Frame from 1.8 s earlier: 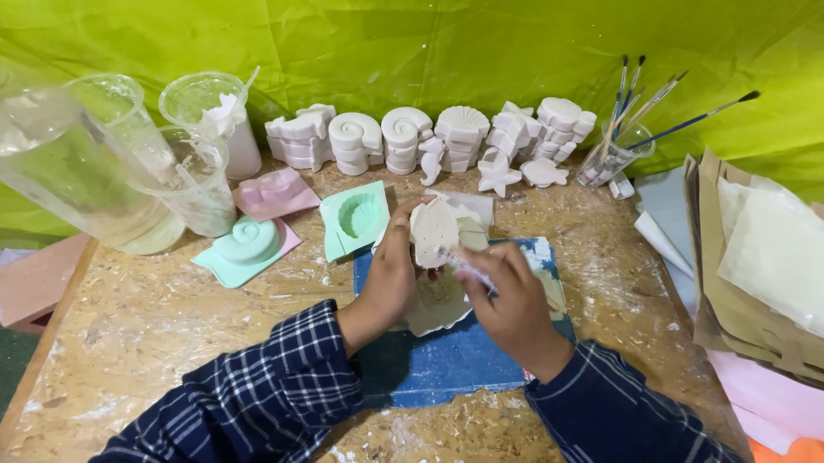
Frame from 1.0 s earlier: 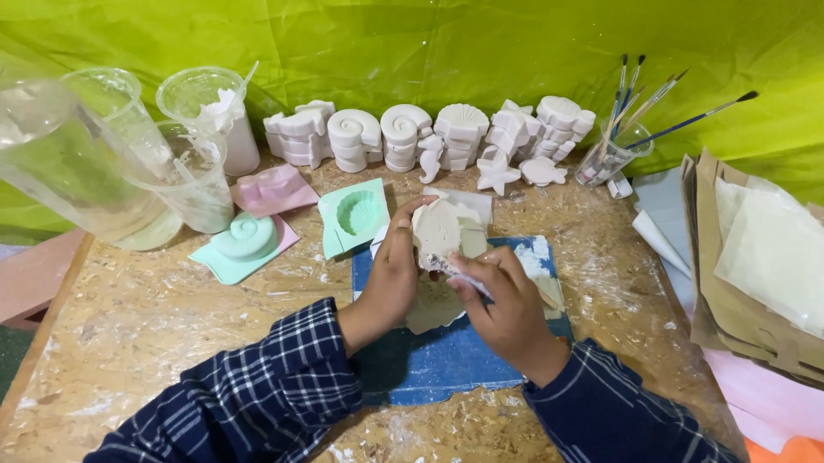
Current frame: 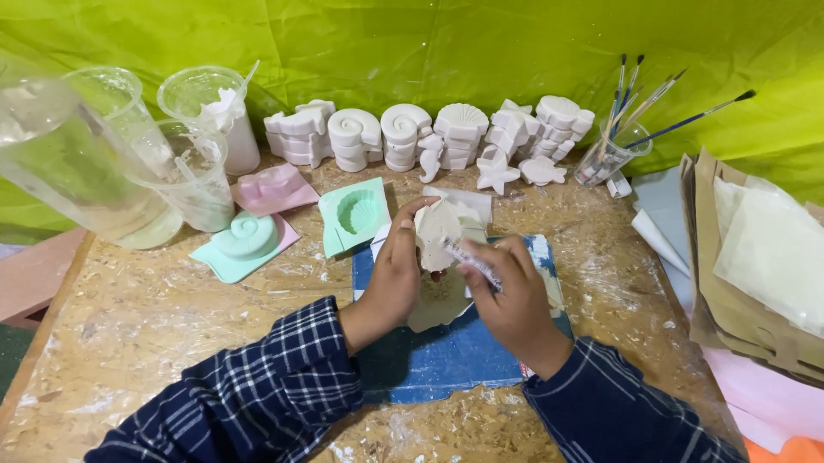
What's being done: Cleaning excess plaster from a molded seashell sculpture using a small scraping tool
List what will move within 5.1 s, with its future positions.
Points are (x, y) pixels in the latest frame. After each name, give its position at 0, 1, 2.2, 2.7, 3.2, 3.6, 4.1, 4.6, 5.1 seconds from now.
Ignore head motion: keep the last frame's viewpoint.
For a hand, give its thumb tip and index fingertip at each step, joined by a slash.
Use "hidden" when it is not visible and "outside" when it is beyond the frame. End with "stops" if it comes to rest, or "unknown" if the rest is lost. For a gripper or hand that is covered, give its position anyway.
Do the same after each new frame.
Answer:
white plaster seashell casting: (438, 234) (426, 223) (429, 224) (435, 228) (428, 238) (435, 245) (437, 247) (436, 247) (442, 253)
white speckled scraping knife: (474, 264) (470, 270) (478, 260) (482, 253) (451, 277) (484, 253) (466, 264) (468, 262) (508, 240)
left hand: (391, 225)/(424, 195) (388, 222)/(418, 189) (394, 231)/(408, 188) (395, 222)/(412, 183) (400, 218)/(442, 198) (406, 222)/(451, 209) (417, 218)/(461, 204) (420, 223)/(461, 206) (434, 238)/(469, 216)
right hand: (469, 267)/(466, 243) (462, 273)/(459, 253) (471, 260)/(470, 237) (476, 254)/(476, 233) (457, 283)/(452, 264) (483, 257)/(482, 235) (477, 269)/(469, 253) (476, 268)/(470, 251) (505, 241)/(505, 220)

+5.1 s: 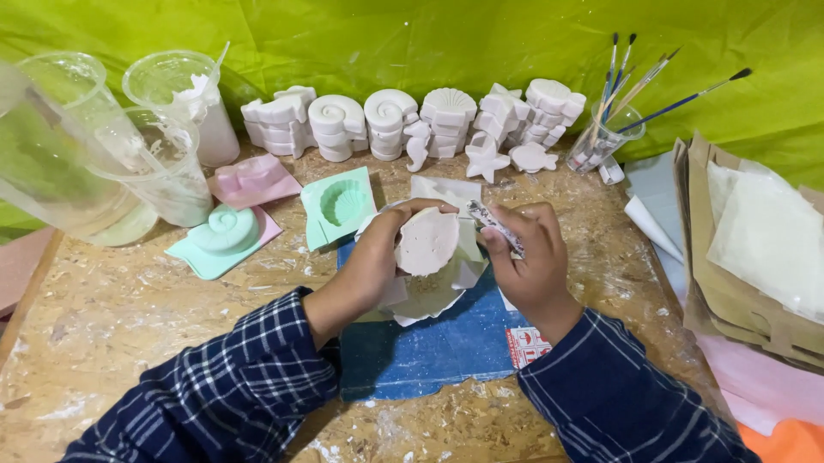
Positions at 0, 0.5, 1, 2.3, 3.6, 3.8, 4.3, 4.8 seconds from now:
white plaster seashell casting: (427, 242) (444, 262) (459, 242) (434, 210) (437, 216) (439, 219) (439, 219) (399, 175)
white speckled scraping knife: (497, 228) (488, 226) (502, 217) (493, 246) (489, 255) (515, 225) (502, 236) (509, 218)
left hand: (418, 226)/(455, 203) (427, 216)/(462, 198) (479, 282)/(468, 192) (445, 243)/(425, 167) (444, 249)/(429, 169) (443, 253)/(431, 172) (441, 250)/(432, 172) (382, 179)/(383, 160)
right hand: (493, 228)/(494, 206) (464, 235)/(467, 241) (488, 217)/(480, 234) (483, 245)/(485, 222) (484, 256)/(483, 228) (511, 223)/(510, 203) (495, 233)/(495, 212) (507, 226)/(507, 210)

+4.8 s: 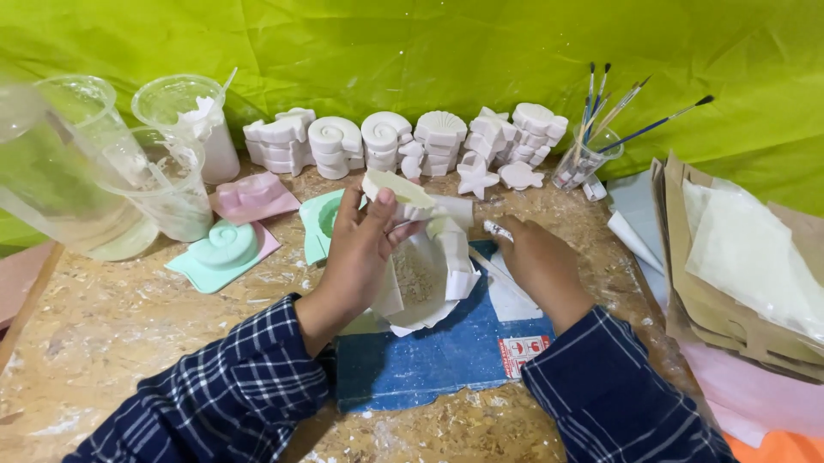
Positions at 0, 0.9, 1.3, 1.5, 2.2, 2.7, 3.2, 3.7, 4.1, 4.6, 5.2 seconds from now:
white plaster seashell casting: (398, 192) (409, 223) (423, 247) (426, 255) (422, 258) (412, 246) (413, 246) (422, 257) (420, 258) (425, 262) (430, 263)
white speckled scraping knife: (501, 231) hidden hidden hidden (481, 261) stops
thin wooden scraping stick: (497, 275) (483, 230) (463, 247) (467, 253) (454, 262) (439, 276) (441, 276) (449, 257) (431, 281) (449, 261) (447, 259)
left hand: (383, 194)/(382, 178) (369, 198)/(419, 190) (392, 214)/(441, 227) (388, 218)/(439, 247) (387, 215)/(424, 263) (377, 211)/(411, 259) (380, 210)/(413, 260) (392, 217)/(423, 266) (388, 217)/(423, 260) (395, 226)/(433, 256) (396, 234)/(440, 247)
right hand: (499, 241)/(498, 225) (496, 224)/(496, 218) (474, 251)/(464, 228) (468, 252)/(463, 230) (460, 255)/(458, 251) (449, 271)/(443, 265) (450, 274)/(443, 269) (464, 257)/(458, 257) (451, 277)/(442, 276) (463, 260)/(453, 255) (464, 260)/(456, 260)

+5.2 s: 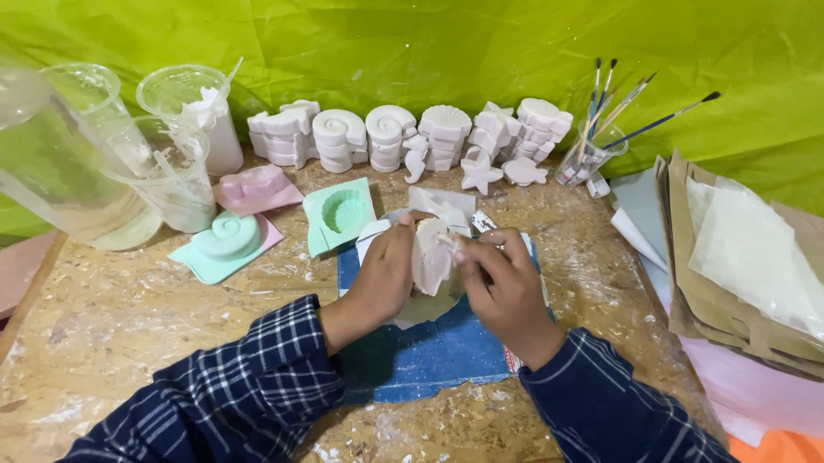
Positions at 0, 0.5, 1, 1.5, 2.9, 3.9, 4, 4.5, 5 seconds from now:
white plaster seashell casting: (433, 255) (431, 252) (436, 260) (433, 259) (429, 256) (419, 234) (421, 232) (411, 222) (408, 223)
thin wooden scraping stick: (453, 246) (430, 274) (459, 241) (455, 256) (459, 242) (445, 257) (449, 249) (442, 257) (441, 271)
left hand: (400, 225)/(443, 239) (399, 223)/(439, 232) (405, 215)/(452, 230) (404, 220)/(453, 234) (408, 205)/(430, 246) (380, 208)/(423, 225) (378, 210)/(422, 232) (367, 202)/(407, 188) (375, 219)/(402, 195)
right hand: (467, 251)/(459, 251) (442, 280)/(433, 277) (467, 247)/(462, 243) (459, 259)/(455, 257) (474, 244)/(464, 234) (456, 258)/(447, 250) (460, 252)/(453, 243) (449, 265)/(445, 259) (443, 275)/(442, 267)

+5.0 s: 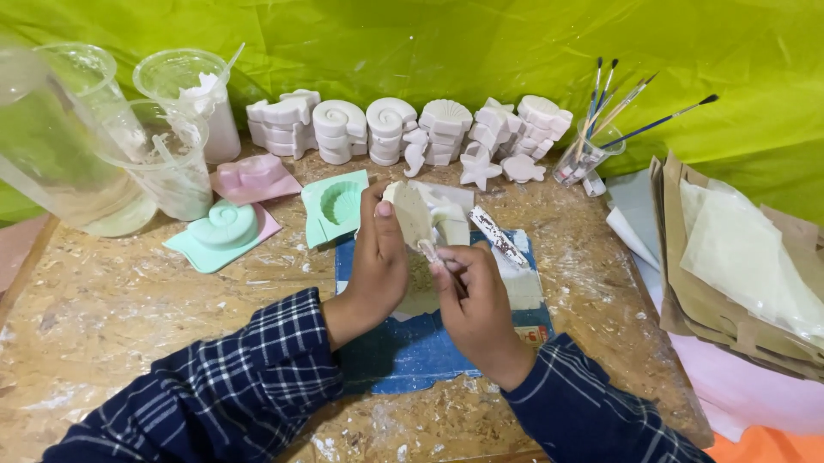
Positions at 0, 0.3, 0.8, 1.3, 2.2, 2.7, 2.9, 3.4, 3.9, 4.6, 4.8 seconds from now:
white plaster seashell casting: (409, 215) (409, 218) (409, 219) (417, 226) (426, 228) (424, 230) (427, 235) (424, 235) (436, 257) (456, 243) (450, 232)
thin wooden scraping stick: (440, 264) (441, 263) (441, 253) (448, 248) (452, 252) (449, 266) (454, 254) (452, 262) (458, 247) (494, 257) (495, 247)
left hand: (377, 210)/(403, 187) (383, 219)/(401, 193) (398, 225)/(403, 189) (418, 243)/(406, 198) (434, 259)/(413, 226) (431, 265)/(410, 231) (435, 268)/(417, 239) (438, 273)/(412, 246) (450, 301)/(428, 277) (474, 290)/(446, 198) (457, 273)/(433, 194)
right hand: (442, 267)/(442, 259) (443, 265)/(441, 255) (448, 265)/(444, 250) (451, 258)/(452, 242) (459, 263)/(460, 247) (451, 285)/(457, 271) (454, 269)/(459, 254) (457, 277)/(459, 258) (464, 255)/(461, 246) (478, 235)/(470, 242) (506, 230)/(483, 212)

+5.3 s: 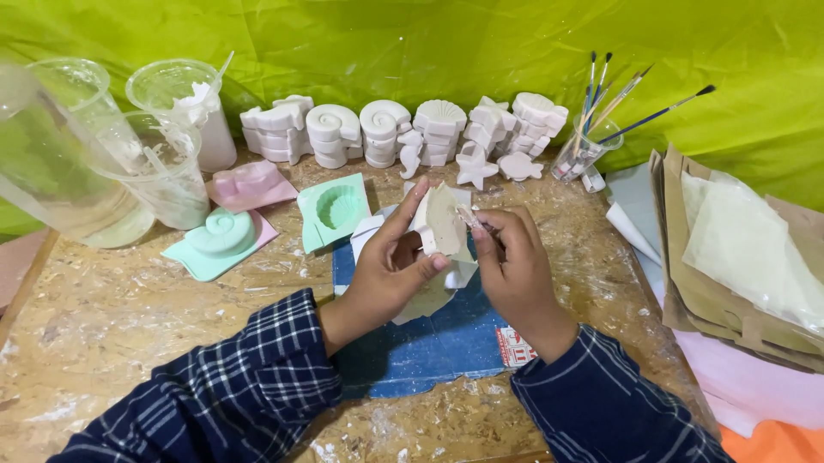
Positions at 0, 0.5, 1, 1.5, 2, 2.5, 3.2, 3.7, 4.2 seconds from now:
white plaster seashell casting: (439, 221) (436, 221) (432, 212) (436, 216) (441, 230) (448, 238) (454, 253) (455, 258) (455, 248)
thin wooden scraping stick: (474, 223) (466, 233) (455, 251) (457, 251) (468, 223) (465, 236) (469, 231) stops
left hand: (447, 260)/(423, 180) (449, 261)/(416, 181) (444, 257)/(406, 182) (445, 263)/(410, 185) (448, 268)/(429, 193) (456, 282)/(442, 200) (458, 290)/(450, 209) (461, 294)/(456, 213) (453, 285)/(446, 206)
right hand: (482, 226)/(478, 215) (476, 240)/(474, 227) (467, 261)/(466, 248) (472, 260)/(470, 243) (481, 233)/(478, 225) (473, 246)/(475, 253) (482, 241)/(477, 230) stops

